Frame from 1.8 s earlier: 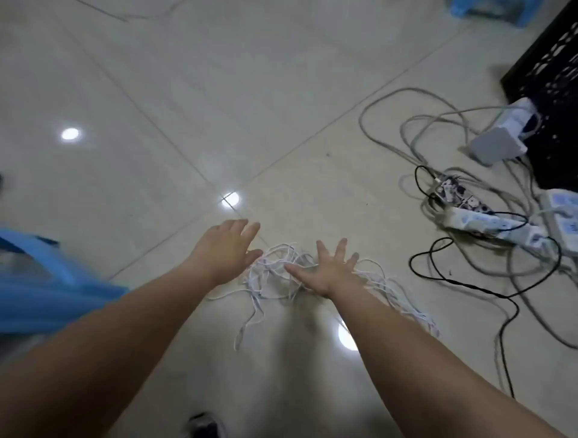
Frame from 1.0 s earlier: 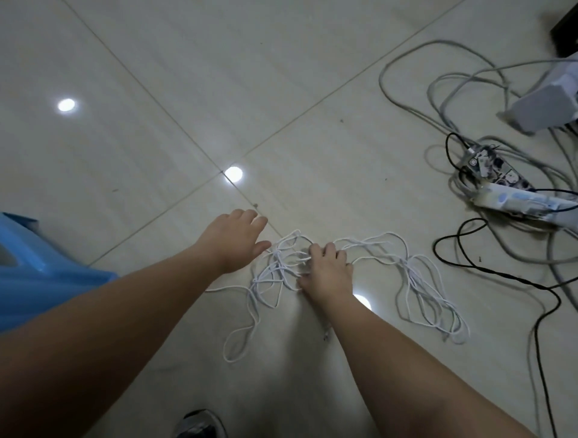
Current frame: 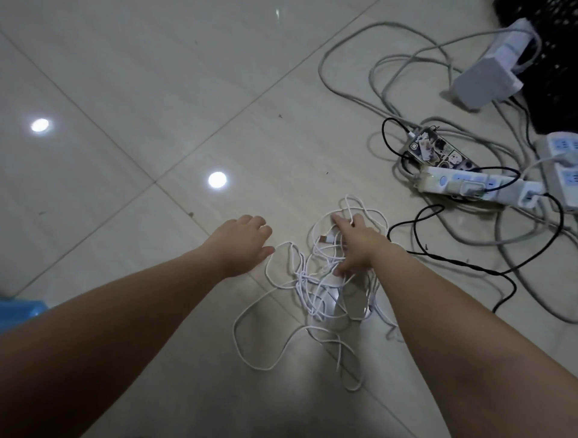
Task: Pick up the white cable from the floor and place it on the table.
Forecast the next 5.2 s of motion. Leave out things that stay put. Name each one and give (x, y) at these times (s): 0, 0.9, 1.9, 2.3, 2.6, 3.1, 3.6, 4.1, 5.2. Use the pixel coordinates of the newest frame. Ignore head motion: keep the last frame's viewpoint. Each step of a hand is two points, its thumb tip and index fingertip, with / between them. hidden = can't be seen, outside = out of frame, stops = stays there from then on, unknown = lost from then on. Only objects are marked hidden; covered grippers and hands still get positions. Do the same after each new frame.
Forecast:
white cable: (323, 275) (309, 183) hidden hidden hidden hidden hidden hidden outside
left hand: (275, 243)/(269, 226) (201, 114)/(186, 110) unknown
right hand: (337, 275)/(332, 212) (316, 156)/(353, 150) unknown

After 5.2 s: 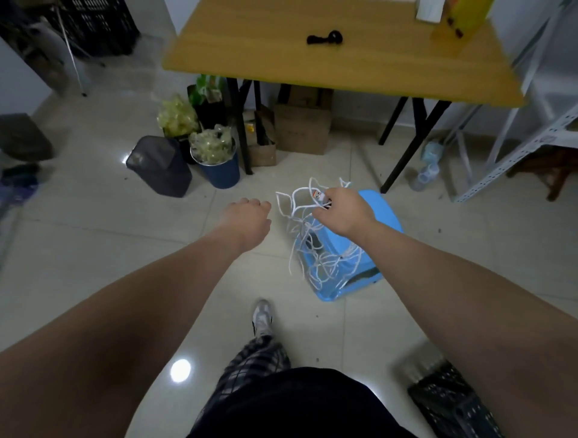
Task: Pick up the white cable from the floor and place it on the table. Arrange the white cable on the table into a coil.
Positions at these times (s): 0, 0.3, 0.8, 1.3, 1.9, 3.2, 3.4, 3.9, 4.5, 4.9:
white cable: (312, 230) (294, 153) (316, 84) (332, 16) outside (384, 30) (389, 31) (386, 40) (382, 44) (379, 61)
left hand: (268, 215)/(261, 205) (260, 146)/(256, 141) (283, 79)/(278, 80) (308, 15)/(308, 15) outside (375, 23)/(374, 13) (382, 44)/(379, 31) (384, 59)/(378, 54) (363, 41)/(360, 45) (371, 50)/(370, 46)
right hand: (315, 209)/(324, 212) (301, 138)/(308, 138) (322, 75)/(328, 73) (346, 3)/outside outside (389, 5)/(395, 0) (401, 35)/(407, 13) (385, 49)/(390, 30) (390, 38)/(393, 40) (381, 53)/(371, 51)

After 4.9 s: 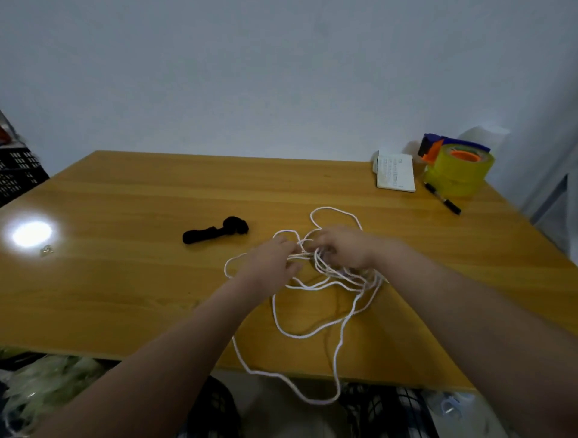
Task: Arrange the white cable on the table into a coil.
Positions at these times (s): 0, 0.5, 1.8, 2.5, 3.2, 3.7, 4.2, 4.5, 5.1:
white cable: (321, 275) (343, 276) (381, 237) (388, 224) (351, 220) (327, 245) (326, 242) (324, 244) (339, 248)
left hand: (301, 258)/(300, 246) (301, 238)/(306, 245) (236, 111)/(243, 107) (262, 130)/(279, 172) (320, 150)/(300, 190) (300, 175)/(287, 205) (290, 181)/(295, 214) (288, 179)/(298, 194) (327, 171)/(342, 193)
right hand: (323, 259)/(306, 252) (331, 222)/(333, 217) (361, 140)/(356, 171) (305, 219)/(298, 218) (306, 181)/(306, 143) (298, 191)/(304, 206) (309, 173)/(311, 197) (310, 182)/(308, 200) (334, 190)/(339, 200)

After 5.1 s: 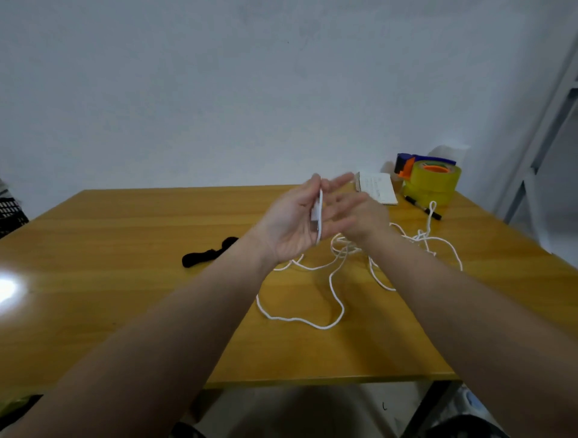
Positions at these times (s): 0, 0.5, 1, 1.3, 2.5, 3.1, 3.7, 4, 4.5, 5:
white cable: (341, 248) (331, 256) (349, 259) (352, 260) (340, 262) (356, 253) (352, 250) (350, 250) (348, 249) (350, 266)
left hand: (324, 176)/(343, 189) (294, 154)/(301, 166) (316, 197)/(324, 198) (327, 202)/(324, 214) (291, 145)/(293, 168) (286, 139)/(288, 164) (301, 162)/(301, 195) (295, 163)/(303, 180) (298, 152)/(294, 182) (302, 158)/(312, 168)
right hand: (329, 200)/(333, 211) (322, 229)/(303, 223) (314, 214)/(317, 200) (318, 217)/(333, 203) (328, 226)/(326, 205) (365, 183)/(375, 147) (332, 180)/(322, 190) (338, 166)/(325, 182) (329, 166)/(320, 181) (332, 221)/(316, 211)

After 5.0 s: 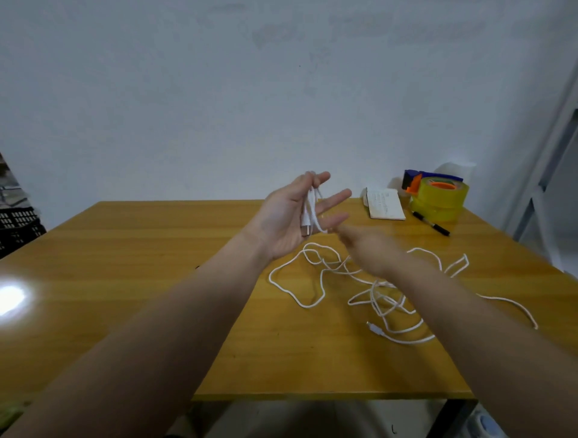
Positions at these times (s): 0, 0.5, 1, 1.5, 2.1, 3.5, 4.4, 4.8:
white cable: (361, 280) (361, 285) (363, 275) (343, 285) (296, 281) (282, 274) (282, 272) (300, 282)
left hand: (316, 176)/(326, 185) (294, 174)/(302, 183) (339, 198)/(340, 205) (302, 229)/(289, 246) (253, 213)/(240, 240) (249, 213)/(237, 243) (220, 198)/(236, 211) (257, 195)/(272, 213)
right hand: (342, 236)/(327, 226) (336, 255)/(322, 249) (323, 234)/(333, 221) (281, 262)/(275, 236) (263, 217)/(259, 239) (254, 207)/(267, 232) (281, 256)/(274, 249) (271, 251)/(258, 251)

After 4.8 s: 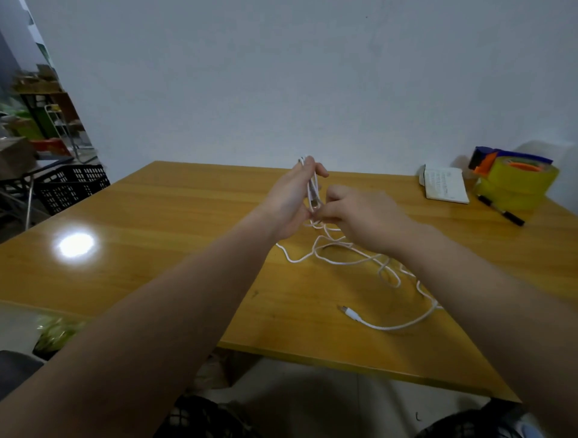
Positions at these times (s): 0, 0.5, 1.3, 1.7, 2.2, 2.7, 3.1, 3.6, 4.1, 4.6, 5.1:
white cable: (348, 253) (356, 249) (377, 255) (364, 246) (347, 267) (364, 253) (360, 241) (375, 261) (348, 262) (349, 263) (315, 244)
left hand: (310, 156)/(325, 176) (343, 184)/(342, 207) (320, 191)/(312, 205) (323, 196)/(313, 213) (297, 198)/(292, 216) (286, 182)/(280, 201) (254, 192)/(252, 210) (299, 204)/(286, 226) (318, 189)/(305, 224) (323, 185)/(322, 221) (271, 186)/(260, 215)
right hand: (320, 217)/(306, 216) (315, 224)/(348, 202) (350, 204)/(348, 203) (357, 185)/(358, 185) (337, 206)/(350, 233) (354, 231)/(341, 205) (362, 239)/(370, 230) (359, 188)/(363, 167) (322, 195)/(335, 225) (331, 184)/(341, 226) (367, 199)/(377, 227)

